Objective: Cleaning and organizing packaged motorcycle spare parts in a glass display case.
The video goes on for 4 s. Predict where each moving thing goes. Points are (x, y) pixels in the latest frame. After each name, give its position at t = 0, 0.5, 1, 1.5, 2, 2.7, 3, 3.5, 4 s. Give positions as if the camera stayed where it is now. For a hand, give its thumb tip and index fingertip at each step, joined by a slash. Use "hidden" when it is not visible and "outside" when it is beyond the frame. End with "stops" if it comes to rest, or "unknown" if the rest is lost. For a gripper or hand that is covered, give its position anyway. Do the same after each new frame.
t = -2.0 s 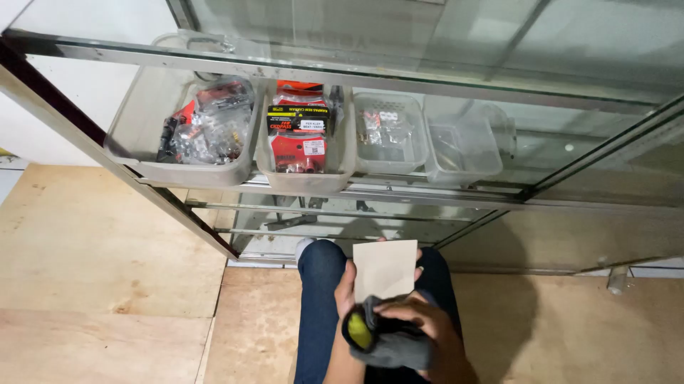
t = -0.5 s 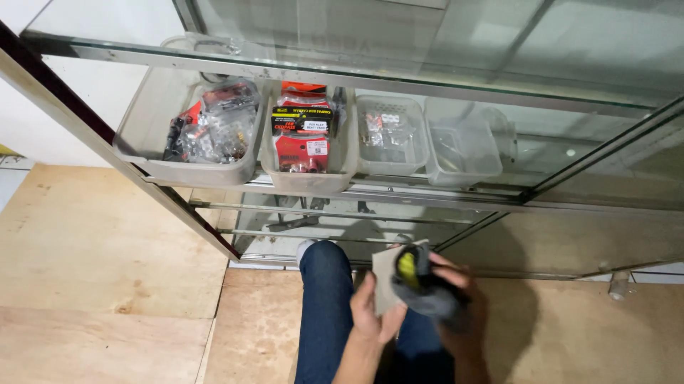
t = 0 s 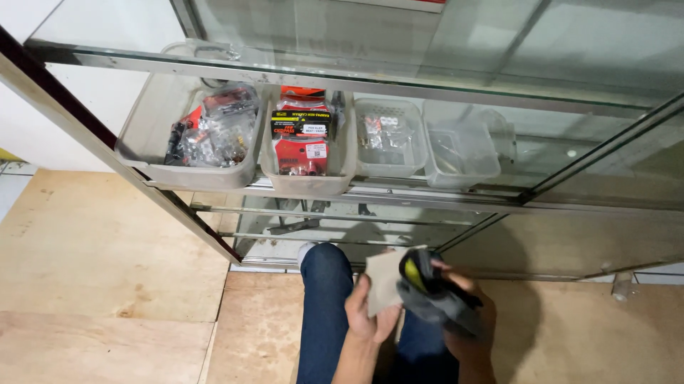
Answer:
gray and yellow cleaning cloth: (434, 295) (414, 327) (388, 333) (392, 308) (428, 290) (414, 300) (417, 279) (438, 287) (449, 344)
orange and white carded pack with black part: (387, 281) (394, 276) (400, 276) (386, 256) (380, 270) (379, 264) (374, 274) (393, 301) (384, 321)
left hand: (359, 276)/(389, 249) (363, 273)/(409, 256) (364, 271)/(394, 250) (360, 265)/(380, 243) (363, 271)/(384, 251) (359, 271)/(374, 256) (359, 273)/(376, 254) (391, 294)/(382, 266) (379, 315)/(380, 304)
right hand: (433, 301)/(442, 274) (421, 329)/(419, 307) (389, 330)/(386, 309) (389, 314)/(397, 279) (437, 293)/(443, 264) (423, 298)/(422, 283) (419, 275)/(421, 257) (434, 294)/(434, 282) (447, 341)/(447, 323)

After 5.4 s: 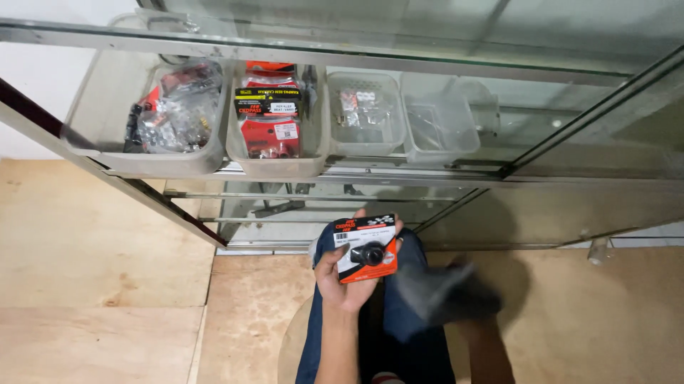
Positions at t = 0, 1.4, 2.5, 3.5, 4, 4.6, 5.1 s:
gray and yellow cleaning cloth: (444, 292) (427, 243) (438, 237) (385, 324) (359, 316) (387, 279) (416, 263)
orange and white carded pack with black part: (366, 249) (357, 253) (356, 250) (351, 251) (350, 251) (339, 257) (334, 254)
left hand: (340, 249)/(363, 209) (331, 258)/(357, 217) (327, 252)/(345, 217) (308, 246)/(341, 215) (308, 243)/(338, 205) (305, 252)/(340, 216) (284, 250)/(324, 211)
right hand: (452, 286)/(457, 272) (418, 269)/(423, 256) (429, 262)/(441, 232) (385, 326)/(371, 279) (380, 338)/(359, 297) (389, 298)/(393, 263) (371, 377)/(365, 337)

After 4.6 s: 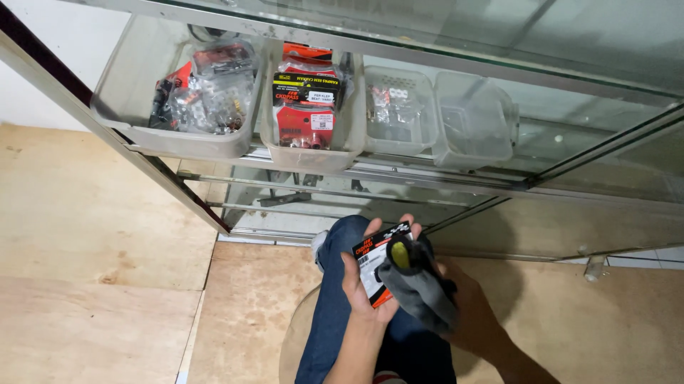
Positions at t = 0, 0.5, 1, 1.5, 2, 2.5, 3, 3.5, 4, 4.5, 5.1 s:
gray and yellow cleaning cloth: (417, 286) (446, 271) (448, 293) (414, 328) (369, 344) (367, 320) (399, 327) (411, 281) (411, 267) (404, 243) (377, 235)
orange and white carded pack with black part: (376, 261) (372, 257) (370, 259) (372, 261) (366, 260) (364, 254) (360, 264) (351, 264) (354, 262) (371, 252) (339, 248)
left hand: (341, 254)/(378, 219) (320, 250)/(363, 212) (321, 258)/(362, 220) (320, 259)/(365, 223) (313, 253)/(362, 219) (325, 252)/(362, 216) (319, 249)/(349, 215) (320, 255)/(356, 219) (339, 262)/(367, 217) (370, 239)/(385, 209) (357, 252)/(347, 234)
right hand: (419, 305)/(423, 269) outside/(390, 343) outside/(379, 349) (389, 329)/(390, 282) (377, 334)/(374, 293) (384, 322)/(377, 282) (405, 308)/(399, 298) (413, 283)/(410, 259) (412, 260)/(413, 248) (395, 242)/(393, 235) (376, 250)/(379, 238)

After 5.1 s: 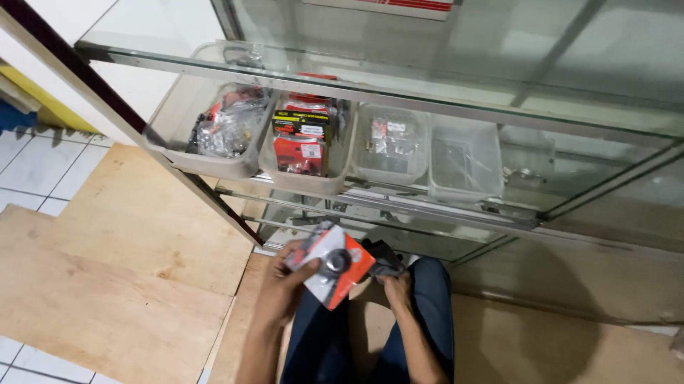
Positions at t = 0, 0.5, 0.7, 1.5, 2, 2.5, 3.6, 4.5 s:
gray and yellow cleaning cloth: (384, 259) (380, 261) (378, 260) (378, 260) (377, 259) (379, 260) (383, 252) (407, 250)
orange and white carded pack with black part: (332, 263) (300, 160) (313, 158) (315, 162) (346, 148) (337, 147) (343, 137) (343, 137)
clear plastic bag of bearings and rings: (244, 54) (244, 54) (244, 54) (244, 54) (244, 54) (244, 54) (229, 36) (276, 247)
left hand: (316, 261)/(312, 245) (277, 161)/(276, 151) (294, 153)/(298, 144) (297, 149)/(298, 141) (335, 143)/(335, 111) (305, 141)/(302, 120) (252, 55)/(246, 35) (257, 258)/(267, 224)
right hand: (380, 273)/(387, 263) (378, 276)/(384, 264) (378, 275)/(385, 266) (376, 275)/(389, 270) (375, 276)/(383, 266) (375, 274)/(383, 265) (379, 280)/(387, 275) (393, 267)/(404, 251)

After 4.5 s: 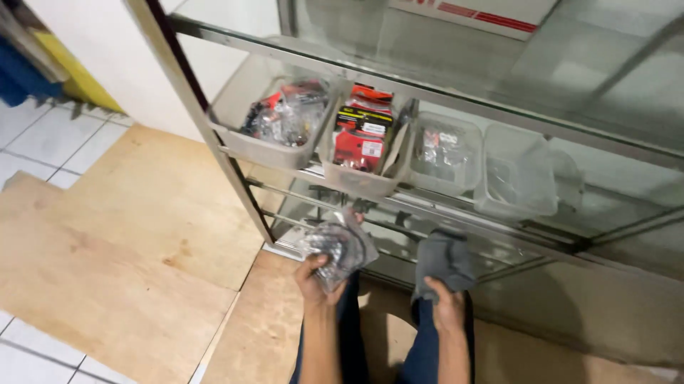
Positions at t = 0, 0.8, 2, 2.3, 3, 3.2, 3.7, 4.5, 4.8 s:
gray and yellow cleaning cloth: (444, 265) (434, 284) (429, 303) (382, 334) (369, 343) (432, 302) (398, 344) (437, 332) (396, 306)
clear plastic bag of bearings and rings: (340, 249) (348, 259) (369, 268) (373, 269) (368, 269) (365, 270) (374, 270) (388, 276) (401, 266)
left hand: (321, 257)/(328, 225) (318, 264)/(349, 223) (336, 262)/(376, 232) (334, 266)/(374, 235) (316, 263)/(368, 234) (317, 264)/(374, 232) (331, 257)/(374, 233) (348, 262)/(395, 239) (359, 267)/(402, 245)
right hand: (430, 280)/(438, 266) (420, 327)/(426, 305) (439, 299)/(443, 283) (389, 336)/(391, 312) (380, 345)/(380, 320) (410, 302)/(416, 278) (422, 342)/(426, 325) (424, 356)/(422, 337) (407, 316)/(414, 289)

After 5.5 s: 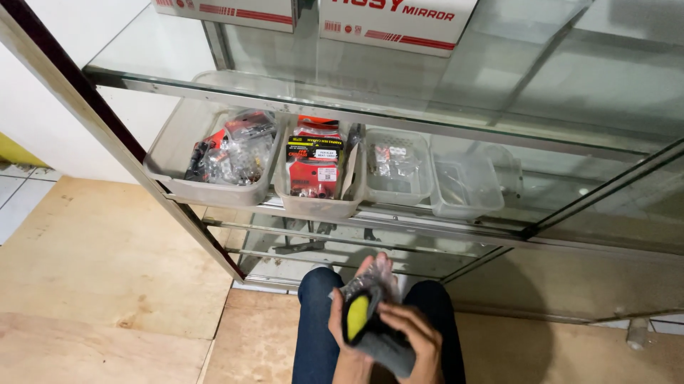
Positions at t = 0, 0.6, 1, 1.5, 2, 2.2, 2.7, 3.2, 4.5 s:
gray and yellow cleaning cloth: (376, 331) (378, 331) (423, 322) (406, 366) (361, 361) (409, 336) (381, 369) (372, 344) (378, 344)
clear plastic bag of bearings and rings: (370, 282) (365, 285) (367, 303) (361, 301) (366, 297) (368, 301) (364, 302) (373, 292) (370, 294)
right hand: (385, 336)/(383, 310) (380, 341)/(385, 312) (438, 326)/(432, 309) (443, 342)/(407, 347) (389, 353)/(380, 335) (392, 340)/(387, 315) (404, 365)/(396, 342) (388, 354)/(386, 322) (392, 352)/(390, 325)

